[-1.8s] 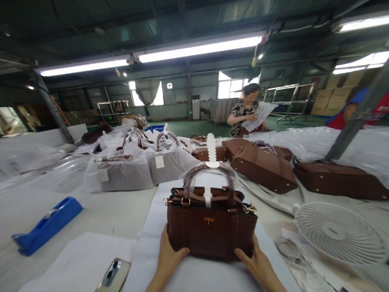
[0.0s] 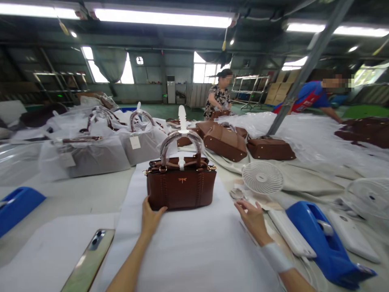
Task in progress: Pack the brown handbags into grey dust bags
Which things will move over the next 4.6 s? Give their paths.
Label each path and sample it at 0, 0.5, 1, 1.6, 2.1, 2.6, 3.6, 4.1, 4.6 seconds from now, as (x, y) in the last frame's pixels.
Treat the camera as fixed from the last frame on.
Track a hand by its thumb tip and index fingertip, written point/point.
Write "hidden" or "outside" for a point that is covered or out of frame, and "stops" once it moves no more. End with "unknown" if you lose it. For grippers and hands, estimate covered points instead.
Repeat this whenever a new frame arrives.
brown leather handbag: (181, 186) (182, 185) (183, 181) (183, 181) (183, 181) (185, 177) (188, 183) (191, 199) (190, 226)
translucent grey dust bag: (182, 243) (182, 243) (189, 247) (190, 193) (182, 191) (175, 191) (175, 195) (180, 211) (181, 237)
left hand: (163, 204)/(149, 195) (159, 210)/(150, 202) outside/(182, 253) (158, 185)/(163, 189) (160, 167)/(162, 176) (164, 179)/(167, 174) unknown
right hand: (234, 205)/(234, 204) outside/(203, 282) (214, 253)/(204, 251) (217, 181)/(216, 168) (186, 170)/(184, 160) (180, 168)/(185, 169) (181, 176)/(187, 178) unknown

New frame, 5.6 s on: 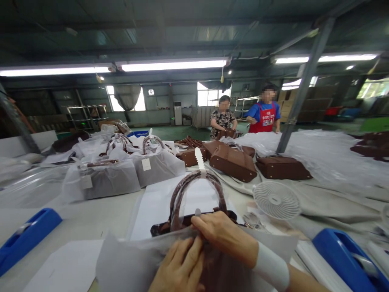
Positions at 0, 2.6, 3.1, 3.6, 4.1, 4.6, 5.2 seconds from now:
brown leather handbag: (198, 251) hidden (204, 238) (202, 252) (204, 239) (201, 245) (198, 250)
translucent grey dust bag: (198, 264) (185, 206) (183, 223) (189, 243) (180, 244) (190, 244) (191, 244)
right hand: (195, 227)/(197, 228) (206, 191)/(200, 189) (215, 195)/(209, 198) (217, 263)/(200, 252) (208, 245)/(199, 240) (215, 230)/(204, 222) (215, 217)/(208, 222)

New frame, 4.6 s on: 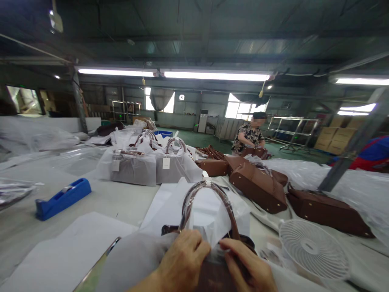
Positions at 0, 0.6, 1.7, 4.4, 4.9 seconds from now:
brown leather handbag: (208, 264) (205, 267) (206, 277) hidden (201, 282)
translucent grey dust bag: (201, 258) (202, 258) (206, 272) hidden (203, 281)
left hand: (199, 253)/(205, 257) (198, 248)/(206, 233) (199, 270)/(209, 271) unknown
right hand: (231, 253)/(221, 240) (233, 239)/(225, 242) (246, 277)/(230, 269) outside unknown

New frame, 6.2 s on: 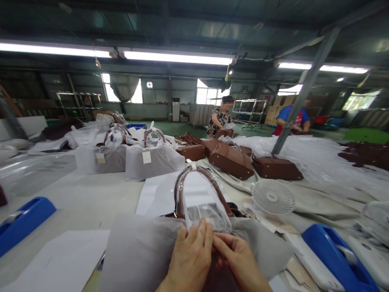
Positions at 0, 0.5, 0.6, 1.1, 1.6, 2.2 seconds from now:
brown leather handbag: (204, 247) (202, 251) (202, 251) (202, 255) (200, 249) (203, 243)
left hand: (210, 236)/(211, 223) (208, 244)/(211, 227) (207, 245)/(211, 227) (213, 247)/(212, 228) (209, 242)/(211, 219) (200, 241)/(206, 222)
right hand: (210, 233)/(207, 243) (213, 242)/(221, 238) (211, 240)/(220, 239) (217, 254)/(218, 257) (232, 261)/(221, 249) (217, 253)/(210, 239)

